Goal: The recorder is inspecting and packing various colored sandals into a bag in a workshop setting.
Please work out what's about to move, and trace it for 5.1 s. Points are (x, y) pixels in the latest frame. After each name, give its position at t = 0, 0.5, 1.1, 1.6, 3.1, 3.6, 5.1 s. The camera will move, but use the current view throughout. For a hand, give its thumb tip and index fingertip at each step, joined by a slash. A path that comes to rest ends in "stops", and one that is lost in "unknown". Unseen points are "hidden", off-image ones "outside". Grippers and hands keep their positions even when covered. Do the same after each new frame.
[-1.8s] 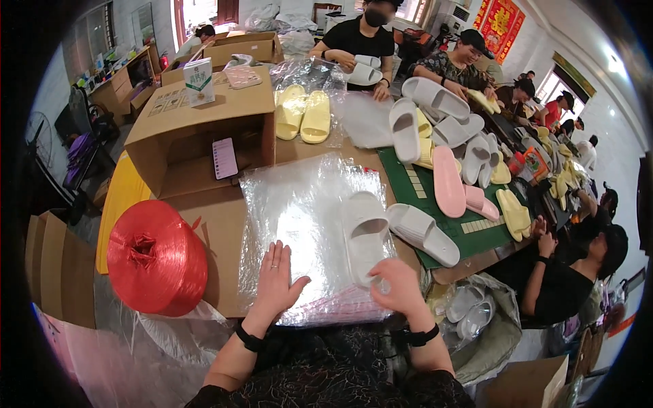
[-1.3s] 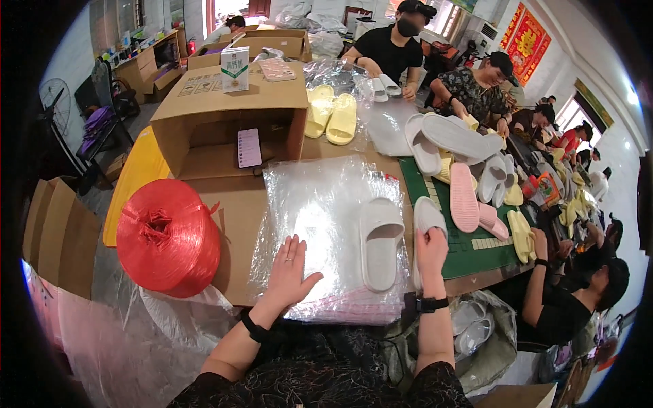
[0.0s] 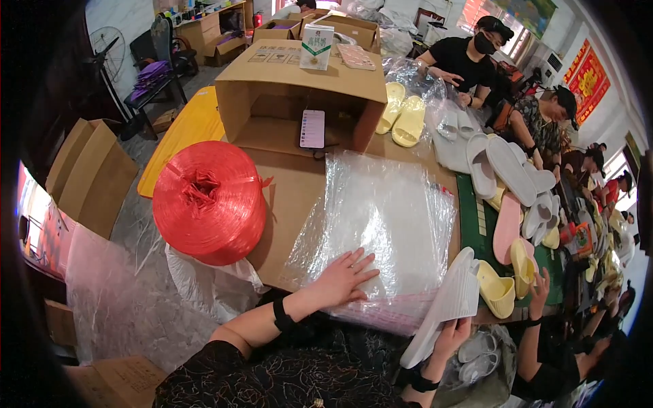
light grey sandal: (441, 306) (412, 324) (434, 327) (381, 331) (379, 232) (466, 335) hidden
light grey sandal: (470, 286) (453, 295) (474, 305) (424, 289) (423, 233) (497, 345) hidden
clear plastic bag: (386, 240) (383, 239) (383, 239) (389, 239) (392, 236) (477, 337) hidden
small red bottle: hidden hidden hidden hidden (446, 188) (446, 188) (372, 66)
left hand: (364, 296)/(378, 271) (369, 251)/(375, 252) (371, 258)/(372, 252) (383, 288)/(397, 276) (353, 272)/(352, 236) (354, 274)/(347, 238) (366, 274)/(358, 240)
right hand: (455, 312)/(461, 301) (425, 329)/(435, 314) (445, 333)/(455, 322) (399, 316)/(408, 315) (395, 230)/(404, 236) (480, 343)/(487, 341) (356, 70)/(369, 67)

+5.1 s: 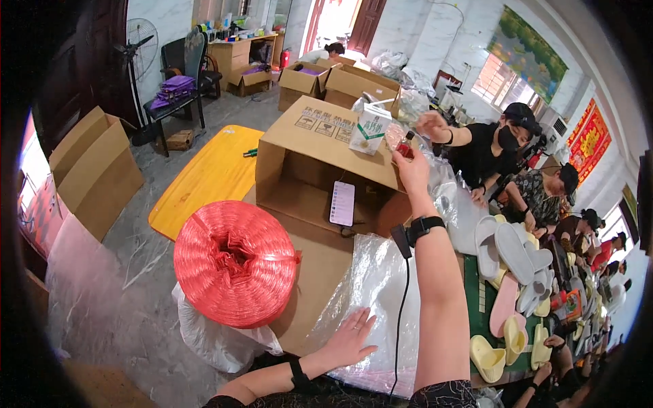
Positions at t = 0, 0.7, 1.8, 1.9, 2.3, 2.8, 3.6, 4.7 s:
small red bottle: (404, 146) (393, 146) (288, 229) (287, 230) (283, 227) stops
yellow sandal: (487, 359) (487, 359) (487, 359) (487, 359) (487, 359) (493, 360) (491, 339) (436, 321)
yellow sandal: (515, 339) (515, 339) (515, 339) (515, 339) (515, 339) (515, 339) (508, 306) (404, 293)
left hand: (376, 347)/(372, 316) (376, 346)/(372, 317) (368, 348)/(372, 326) (370, 348)/(372, 327) (366, 347)/(370, 330) (367, 343)/(367, 313) stops
right hand: (394, 153)/(405, 150) (383, 153)/(394, 151) (278, 237)/(285, 222) (280, 237)/(287, 223) (308, 260)/(313, 243) (473, 360)/(488, 359) (513, 336)/(528, 320) (412, 340)/(431, 330)

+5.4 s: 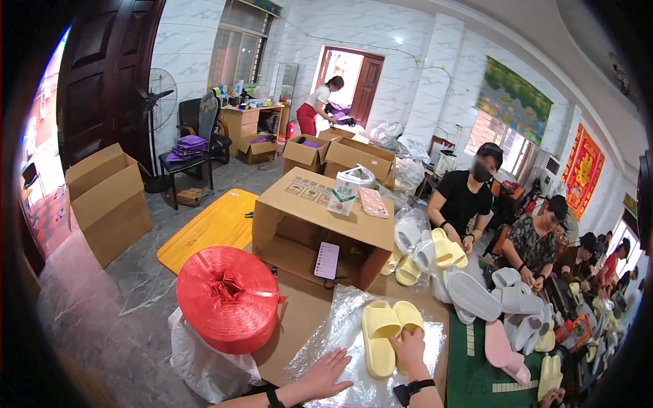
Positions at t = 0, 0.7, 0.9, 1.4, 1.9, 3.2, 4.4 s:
yellow sandal: (409, 326) (396, 362) (404, 365) (461, 401) outside (411, 364) (415, 364)
yellow sandal: (380, 338) (358, 373) (366, 373) outside outside (372, 364) (377, 363)
clear plastic bag: (367, 352) (367, 352) (367, 352) (367, 352) (374, 361) (383, 369) (390, 361)
left hand: (352, 383)/(348, 356) (343, 382)/(344, 355) (346, 382)/(344, 355) (356, 403)/(364, 364) (367, 387)/(373, 380) outside (343, 379)/(346, 352)
right hand: (389, 339)/(404, 331) (372, 373)/(382, 374) (381, 371)/(389, 375) outside outside (385, 366)/(395, 361) (392, 362)/(397, 365)

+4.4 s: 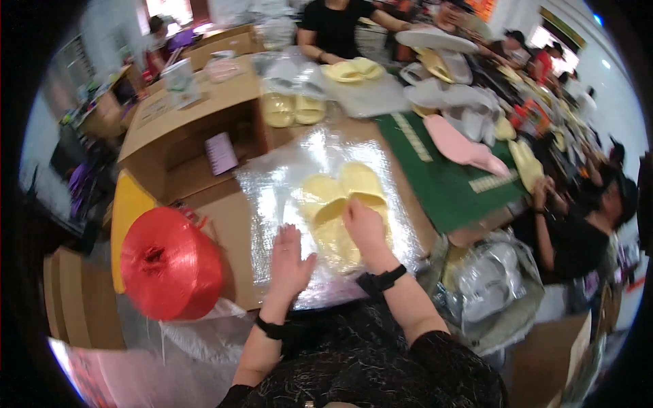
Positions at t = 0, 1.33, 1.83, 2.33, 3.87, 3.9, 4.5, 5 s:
yellow sandal: (366, 199) (442, 263) hidden hidden hidden hidden hidden hidden
yellow sandal: (329, 219) (429, 294) (445, 294) stops
clear plastic bag: (342, 209) (438, 280) (440, 285) stops
pink sandal: (451, 140) (451, 140) (451, 140) (451, 140) (306, 199) (323, 211) stops
pink sandal: (486, 160) (486, 160) (486, 160) (486, 160) (366, 201) (366, 202) (375, 169) (372, 224)
left hand: (313, 256)/(294, 227) (294, 273)/(290, 243) unknown
right hand: (345, 208)/(353, 209) (431, 281)/(437, 286) (408, 239)/(411, 238) (440, 199)/(442, 193) (382, 213)/(377, 175) (384, 215)/(378, 176) (379, 173)/(356, 183) (345, 294)/(342, 289)

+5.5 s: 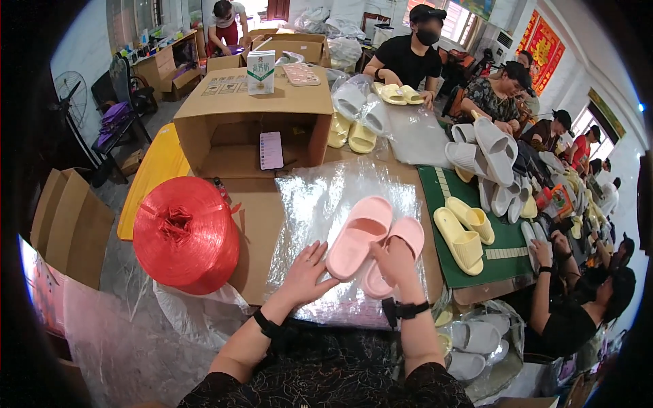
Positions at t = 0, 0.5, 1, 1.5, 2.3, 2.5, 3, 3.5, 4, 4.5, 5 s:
pink sandal: (359, 237) (359, 237) (359, 237) (359, 237) (361, 232) (373, 240) (434, 290) (373, 328) (351, 281) (351, 248) (355, 243)
pink sandal: (398, 252) (399, 250) (399, 250) (399, 250) (397, 248) (403, 252) (454, 276) (399, 297) (394, 277) (389, 256) (394, 242)
clear plastic bag: (347, 243) (347, 243) (347, 243) (347, 243) (347, 243) (347, 243) (352, 241) (352, 238) (364, 248) (370, 257) (373, 245)
left hand: (337, 282)/(330, 256) (336, 280)/(329, 255) (337, 280)/(329, 257) (335, 280)/(330, 256) (335, 282)/(331, 256) (336, 282)/(333, 255) (343, 293)/(351, 269) (344, 264)/(345, 260) (376, 309)/(383, 304) (337, 287)/(337, 262) (333, 283)/(329, 251)
right hand: (375, 243)/(386, 246) (396, 273)/(388, 247) (406, 269)/(385, 252) (399, 272)/(383, 245) (374, 232)/(390, 239) (391, 238)/(394, 248) (451, 291)/(444, 290) (396, 325)/(394, 315) (372, 292)/(379, 292) (377, 357)/(363, 334) (367, 241)/(376, 248)

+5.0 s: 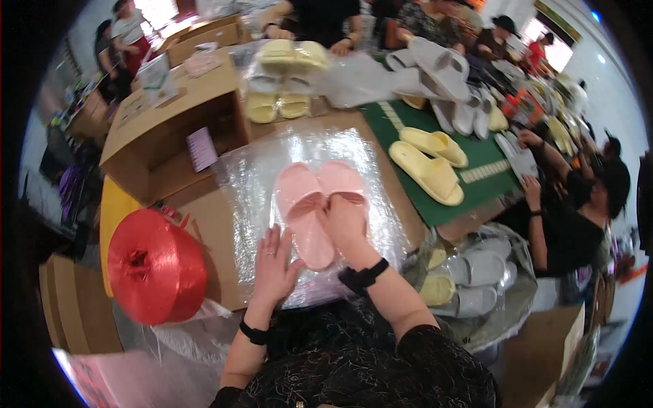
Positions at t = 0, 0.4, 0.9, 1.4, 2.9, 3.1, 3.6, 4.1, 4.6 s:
pink sandal: (304, 214) (422, 242) (443, 247) (435, 252) hidden hidden hidden hidden hidden
pink sandal: (346, 199) (453, 238) (469, 244) (455, 244) hidden hidden (450, 250) stops
clear plastic bag: (324, 209) (434, 244) (458, 249) (445, 249) hidden hidden (451, 252) stops
yellow sandal: (426, 172) (426, 172) (426, 172) (426, 172) (413, 181) (376, 207) (352, 212) (357, 197) (413, 197)
yellow sandal: (434, 146) (434, 146) (434, 146) (434, 146) (381, 150) (323, 215) (316, 206) (317, 201) (391, 221)
left hand: (300, 263)/(283, 231) (295, 266)/(273, 231) (291, 266)/(269, 232) (294, 268)/(270, 234) (299, 263)/(276, 233) (298, 262)/(276, 234) (303, 261)/(278, 233) (301, 261)/(280, 234) (319, 276)/(304, 233)
right hand: (318, 207)/(331, 210) (436, 252)/(435, 247) (468, 231)/(468, 235) (434, 236)/(441, 228) (462, 149)/(450, 118) (411, 160)/(388, 134) (362, 187)/(356, 172) (326, 198)/(347, 196) (409, 216)/(408, 219)

